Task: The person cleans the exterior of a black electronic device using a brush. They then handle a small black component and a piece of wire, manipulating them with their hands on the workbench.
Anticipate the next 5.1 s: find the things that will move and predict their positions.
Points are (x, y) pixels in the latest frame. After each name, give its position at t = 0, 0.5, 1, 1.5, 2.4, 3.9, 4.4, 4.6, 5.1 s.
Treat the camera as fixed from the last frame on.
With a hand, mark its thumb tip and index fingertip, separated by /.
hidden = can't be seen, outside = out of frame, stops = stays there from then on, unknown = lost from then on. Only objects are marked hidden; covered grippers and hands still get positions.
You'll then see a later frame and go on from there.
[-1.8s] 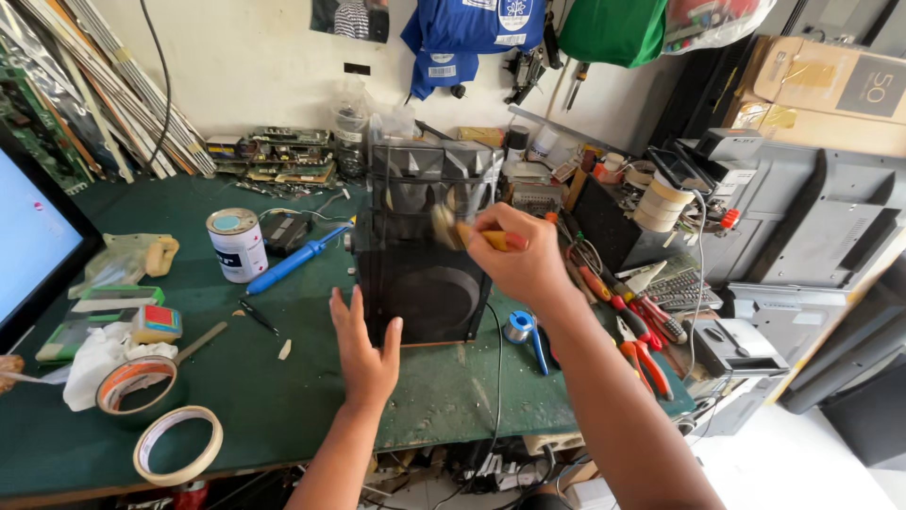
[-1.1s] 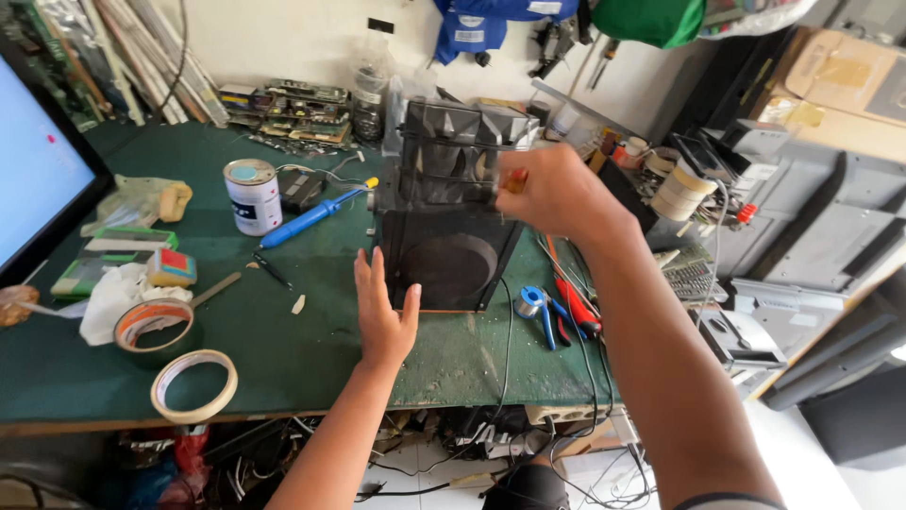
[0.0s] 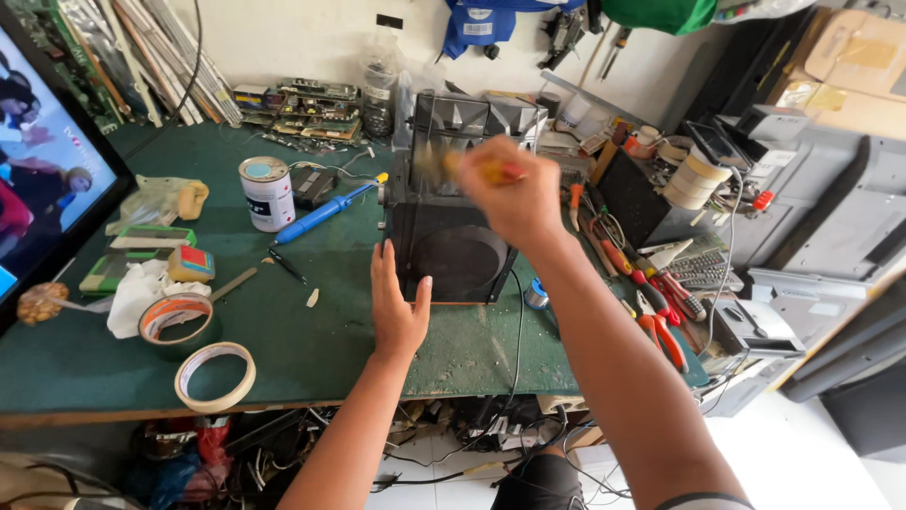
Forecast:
yellow paintbrush with red tip: (476, 169) (499, 145) (522, 164) (512, 163) (550, 180) (447, 258) (523, 305) (492, 321) (432, 327)
left hand: (427, 278)/(390, 247) (426, 279)/(389, 247) (428, 276)/(390, 245) (428, 278)/(391, 245) (427, 279)/(389, 247) (425, 276)/(388, 243) (424, 287)/(385, 252) (420, 278)/(384, 244) (397, 272)/(382, 246)
right hand: (456, 165)/(462, 164) (490, 140)/(492, 135) (516, 156)/(515, 153) (497, 160)/(502, 157) (540, 173)/(546, 169) (453, 283)/(454, 287) (519, 310)/(522, 309) (485, 328)/(483, 325) (442, 343)/(430, 345)

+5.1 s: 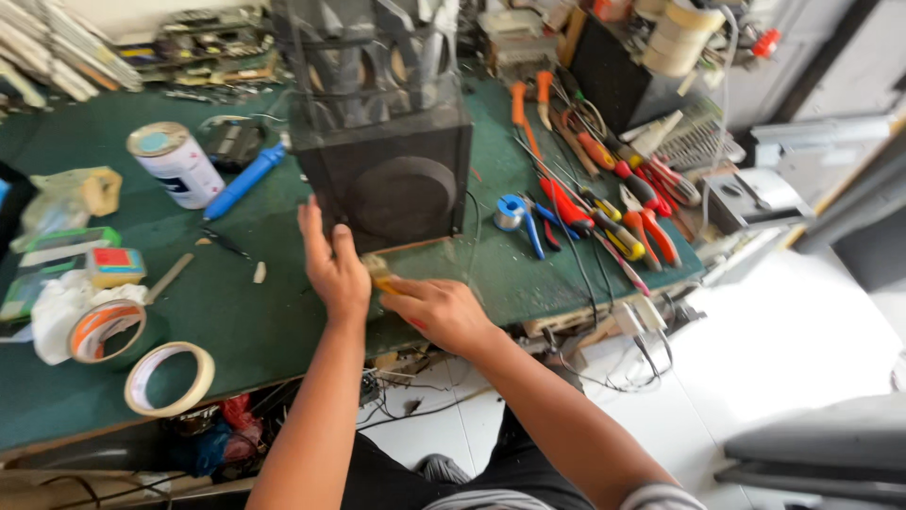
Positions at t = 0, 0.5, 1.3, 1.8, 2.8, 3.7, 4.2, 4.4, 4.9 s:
yellow paintbrush with red tip: (386, 282) (443, 190) (434, 84) (353, 91) outside (353, 83) (429, 113) (552, 122) (583, 242)
left hand: (340, 226)/(314, 202) (336, 231)/(312, 208) (351, 230)/(317, 207) (354, 229)/(317, 208) (354, 228)/(318, 203) (370, 222)/(335, 196) (357, 230)/(323, 210) (350, 232)/(326, 210) (340, 224)/(316, 209)
right hand: (400, 297)/(388, 301) (441, 210)/(432, 213) (449, 83)/(439, 102) (340, 110)/(333, 94) outside (337, 87)/(335, 68) (411, 128)/(408, 132) (551, 128)/(566, 123) (586, 256)/(589, 250)

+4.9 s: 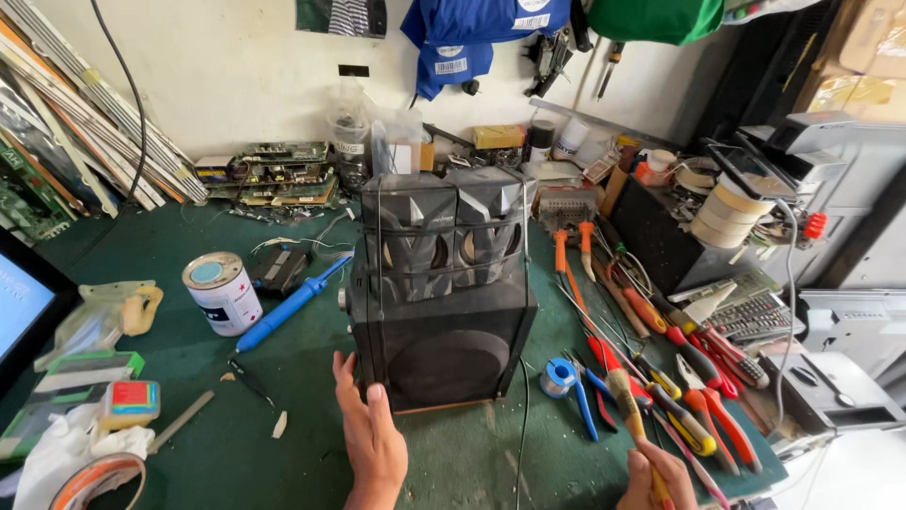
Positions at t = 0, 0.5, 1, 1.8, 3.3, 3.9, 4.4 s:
yellow paintbrush with red tip: (637, 432) (629, 401) (643, 412) (624, 407) (475, 317) (468, 303) (445, 326)
black subwoofer bundled with two small speakers: (442, 302) (442, 302) (443, 299) (412, 335) (398, 331) stops
left hand: (372, 386)/(347, 359) (369, 388)/(351, 360) (375, 407)/(354, 365) (410, 416)/(339, 363) (376, 421)/(282, 301) (376, 418)/(284, 303) (377, 421)/(282, 311)
right hand: (639, 448)/(643, 440) (595, 432)/(622, 399) (488, 399)/(530, 338) (611, 426)/(628, 404) (465, 286)/(459, 274) (458, 283)/(452, 269) (450, 282)/(452, 269)

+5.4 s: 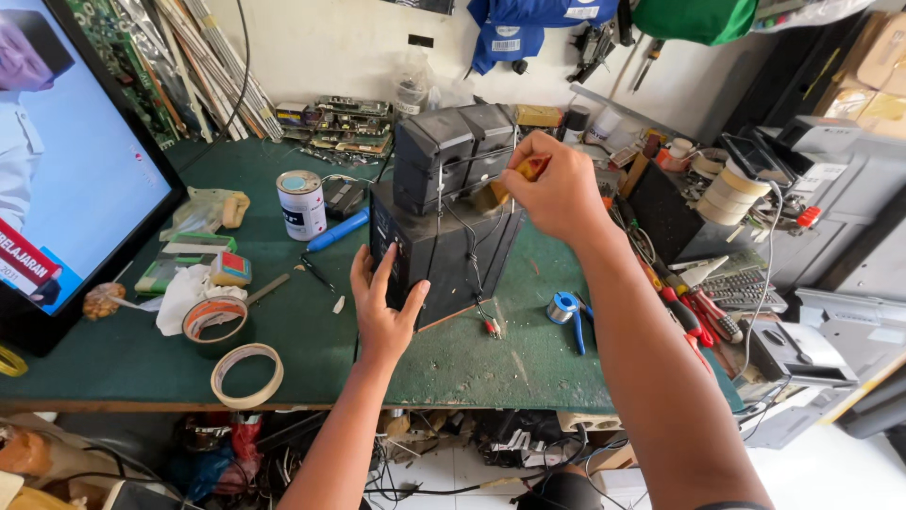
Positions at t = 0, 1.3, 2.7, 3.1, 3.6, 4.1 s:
yellow paintbrush with red tip: (507, 184) (496, 196) (524, 187) (507, 196) (525, 189) (497, 230)
black subwoofer bundled with two small speakers: (446, 221) (447, 223) (465, 227) (465, 227) (468, 227) (461, 224)
left hand: (428, 286)/(394, 251) (427, 286)/(393, 254) (473, 254)/(385, 186) (475, 254)/(385, 188) (473, 255)/(391, 190) (480, 258)/(392, 196)
right hand: (504, 178)/(513, 168) (496, 190)/(497, 179) (527, 175)/(533, 170) (512, 181)/(514, 180) (527, 174)/(534, 171) (498, 236)/(496, 225)

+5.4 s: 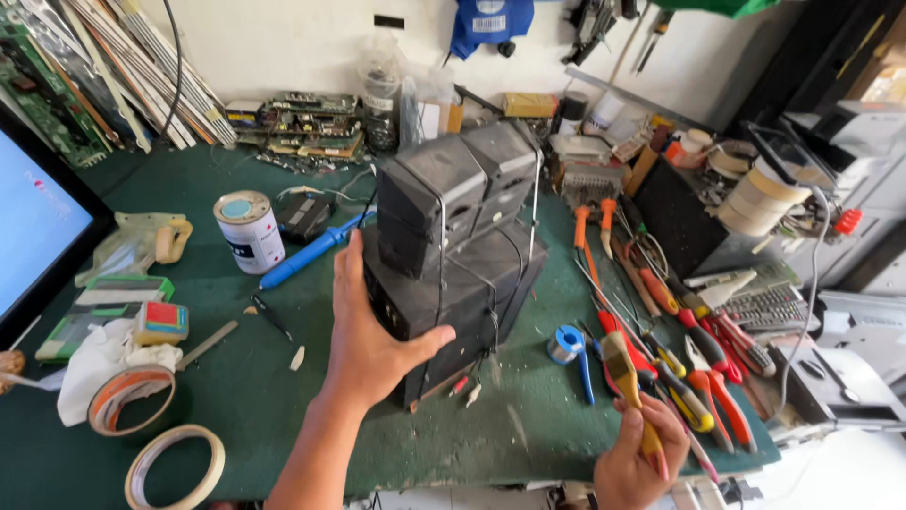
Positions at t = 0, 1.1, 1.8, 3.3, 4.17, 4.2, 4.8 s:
yellow paintbrush with red tip: (631, 399) (643, 225) (644, 202) (559, 278) (708, 268) (703, 277) (696, 353)
black subwoofer bundled with two small speakers: (456, 266) (450, 272) (449, 271) (446, 270) (446, 273) (447, 276) (433, 276)
left hand: (448, 329)/(352, 233) (452, 332)/(352, 229) (454, 333)/(354, 227) (455, 324)/(358, 229) (449, 333)/(358, 221) (448, 334)/(360, 219) (370, 295)/(333, 206)
right hand: (637, 411)/(648, 414) (616, 209)/(639, 203) (630, 190)/(637, 179) (539, 261)/(548, 252) (680, 270)/(695, 261) (690, 275)/(706, 265) (571, 281)/(601, 225)

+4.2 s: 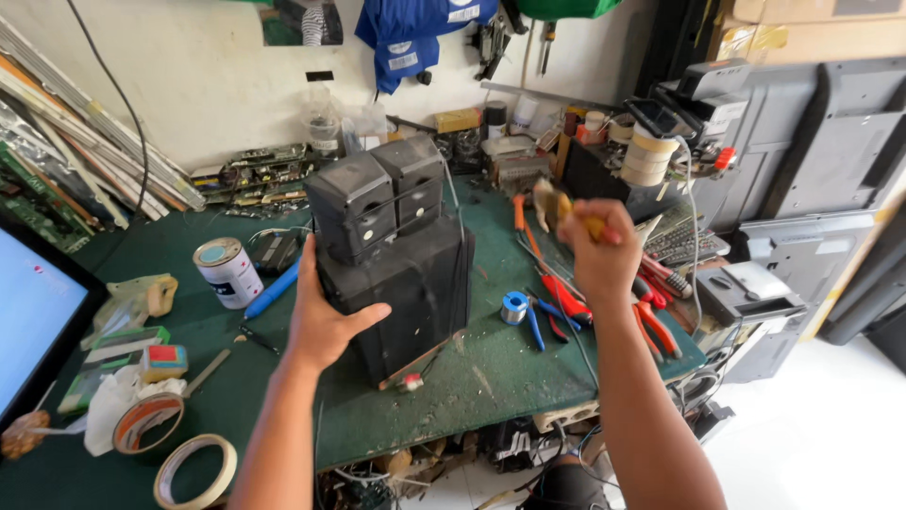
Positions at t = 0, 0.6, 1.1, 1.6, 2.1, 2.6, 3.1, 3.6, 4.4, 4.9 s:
yellow paintbrush with red tip: (571, 214) (580, 279) stops
left hand: (390, 299)/(307, 227) (329, 288)/(287, 225) (421, 206)/(415, 209) (419, 182)/(406, 193) (427, 178)/(417, 181) (424, 179)/(422, 174) (418, 174)/(422, 170) (402, 202)/(405, 160) (368, 179)/(373, 156) (317, 279)/(306, 255)
right hand: (572, 217)/(580, 207) (485, 243)/(499, 195) (448, 207)/(450, 197) (443, 192)/(439, 188) (444, 172)/(441, 168) (445, 164)/(441, 157) (429, 158)/(426, 157) (427, 153)/(423, 156) (434, 143)/(428, 145) (436, 302)/(460, 270)

